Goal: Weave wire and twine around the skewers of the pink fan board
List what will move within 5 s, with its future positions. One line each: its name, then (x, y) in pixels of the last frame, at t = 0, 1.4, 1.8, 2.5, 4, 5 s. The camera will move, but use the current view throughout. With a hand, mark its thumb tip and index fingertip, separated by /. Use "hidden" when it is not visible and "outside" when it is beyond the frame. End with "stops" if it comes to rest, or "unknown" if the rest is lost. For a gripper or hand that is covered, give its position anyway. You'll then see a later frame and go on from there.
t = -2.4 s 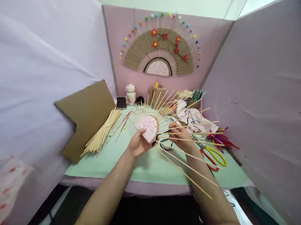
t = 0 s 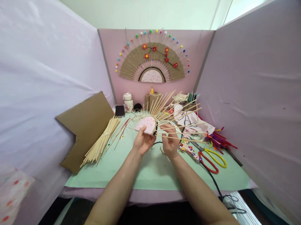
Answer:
pink fan board with skewers: (148, 125) (149, 126) (145, 129) hidden (135, 127) (137, 128)
black cord: (157, 139) (156, 139) (152, 146) hidden (146, 118) (123, 94)
left hand: (147, 126)/(151, 123) (145, 128)/(150, 127) (142, 130)/(144, 132) (147, 131)/(149, 136) (126, 124)/(126, 120) (129, 125)/(128, 121)
right hand: (163, 134)/(160, 129) (157, 134)/(155, 127) (156, 129)/(156, 126) unknown

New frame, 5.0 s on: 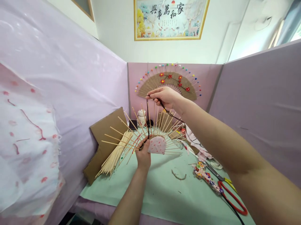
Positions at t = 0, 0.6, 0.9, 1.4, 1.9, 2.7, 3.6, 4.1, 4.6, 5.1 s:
black cord: (148, 112) (160, 106) (159, 109) (163, 127) (170, 144) (152, 134) (173, 153) (166, 136) (173, 125) (170, 110)
left hand: (149, 140)/(147, 136) (149, 140)/(148, 136) (150, 140)/(149, 137) (143, 138)/(142, 135) (143, 138)/(142, 136) (145, 139)/(144, 137) (155, 142)/(151, 135) (154, 141)/(149, 134) (151, 141)/(148, 136) (153, 142)/(150, 137)
right hand: (149, 97)/(149, 94) (163, 98)/(165, 95) (162, 99)/(163, 97) (177, 128)/(176, 128) (179, 141)/(177, 138) (156, 147)/(154, 136) (159, 150)/(154, 139) (166, 136)/(165, 137) (187, 121)/(186, 120) (176, 101)/(177, 100)

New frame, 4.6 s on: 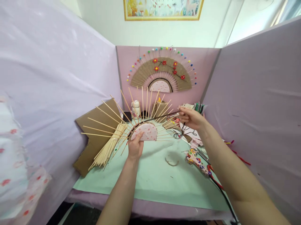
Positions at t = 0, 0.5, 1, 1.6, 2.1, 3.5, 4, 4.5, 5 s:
black cord: (166, 115) (161, 98) (157, 98) (164, 102) (164, 118) (163, 103) (163, 117) (158, 132) (150, 121)
left hand: (143, 132)/(140, 127) (145, 133)/(142, 128) (146, 133)/(142, 127) (145, 132)/(141, 129) (144, 132)/(140, 127) (145, 132)/(142, 129) (140, 131)/(136, 127) stops
right hand: (179, 110)/(179, 109) (168, 89)/(169, 87) (162, 84)/(163, 83) (172, 97)/(175, 98) (175, 119)/(178, 120) (167, 93)/(169, 95) (174, 118)/(177, 120) (166, 142)/(166, 143) (155, 125)/(148, 120)

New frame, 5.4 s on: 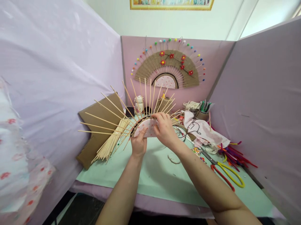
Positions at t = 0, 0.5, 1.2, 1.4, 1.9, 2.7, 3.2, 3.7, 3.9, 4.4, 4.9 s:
pink fan board with skewers: (146, 127) (147, 128) (146, 126) (148, 126) (148, 127) (150, 129) (151, 130) (148, 127) (147, 126) (145, 125) (155, 125)
black cord: (149, 117) (147, 118) (161, 127) (163, 129) (166, 131) (183, 114) (182, 113) (182, 118) (174, 129) (161, 135) (170, 131)
left hand: (146, 127)/(140, 121) (147, 128)/(142, 121) (144, 127)/(139, 121) (144, 127)/(141, 123) (143, 126)/(140, 122) (145, 127)/(142, 123) (146, 128)/(144, 124) (144, 126)/(140, 123) (142, 126)/(138, 123) (139, 125)/(135, 122) (153, 125)/(151, 122)
right hand: (157, 125)/(150, 117) (156, 126)/(149, 116) (163, 130)/(165, 123) (163, 131)/(165, 127) (170, 128)/(168, 131) (203, 106)/(202, 107) (199, 104)/(199, 104) (198, 121)/(198, 122) (184, 140)/(184, 142) (161, 147)/(161, 146) (170, 134)/(167, 135)

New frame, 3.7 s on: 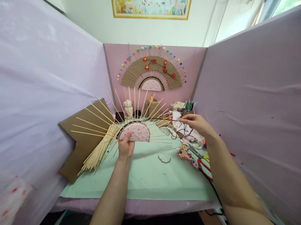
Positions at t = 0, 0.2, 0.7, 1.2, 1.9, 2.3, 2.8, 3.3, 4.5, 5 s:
pink fan board with skewers: (135, 131) (134, 130) (132, 129) (142, 129) (142, 128) (141, 128) (144, 129) (142, 128) stops
black cord: (167, 119) (160, 130) (149, 138) (157, 132) (159, 132) (175, 125) (177, 115) (176, 119) (155, 127) (156, 139)
left hand: (131, 131)/(127, 128) (129, 131)/(124, 128) (126, 130)/(122, 127) (140, 129)/(138, 126) (145, 130)/(142, 129) (144, 130)/(142, 129) (147, 131)/(144, 129) (145, 130)/(141, 129) stops
right hand: (180, 121)/(181, 122) (170, 139)/(171, 141) (150, 149)/(150, 148) (157, 136)/(155, 137) (163, 140)/(161, 143) (195, 128)/(194, 125) (193, 101)/(191, 103) (197, 113)/(194, 117) (154, 129)/(153, 122) (158, 131)/(162, 130)

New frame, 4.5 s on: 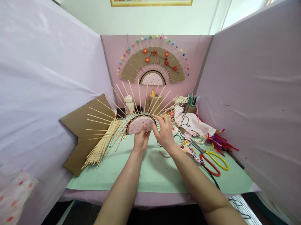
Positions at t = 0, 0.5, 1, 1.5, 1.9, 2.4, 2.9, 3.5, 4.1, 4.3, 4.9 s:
black cord: (156, 122) (157, 134) (158, 129) (170, 125) (176, 115) (178, 110) (172, 117) (156, 139) (156, 123) (156, 126) (158, 129)
right hand: (154, 124)/(154, 117) (159, 126)/(163, 125) (159, 131)/(158, 135) (186, 130)/(184, 133) (194, 113)/(194, 116) (193, 104)/(192, 105) (182, 125)/(181, 126) (156, 146)/(158, 143) (154, 128)/(154, 120) (159, 129)/(160, 123) (160, 135)/(158, 140)

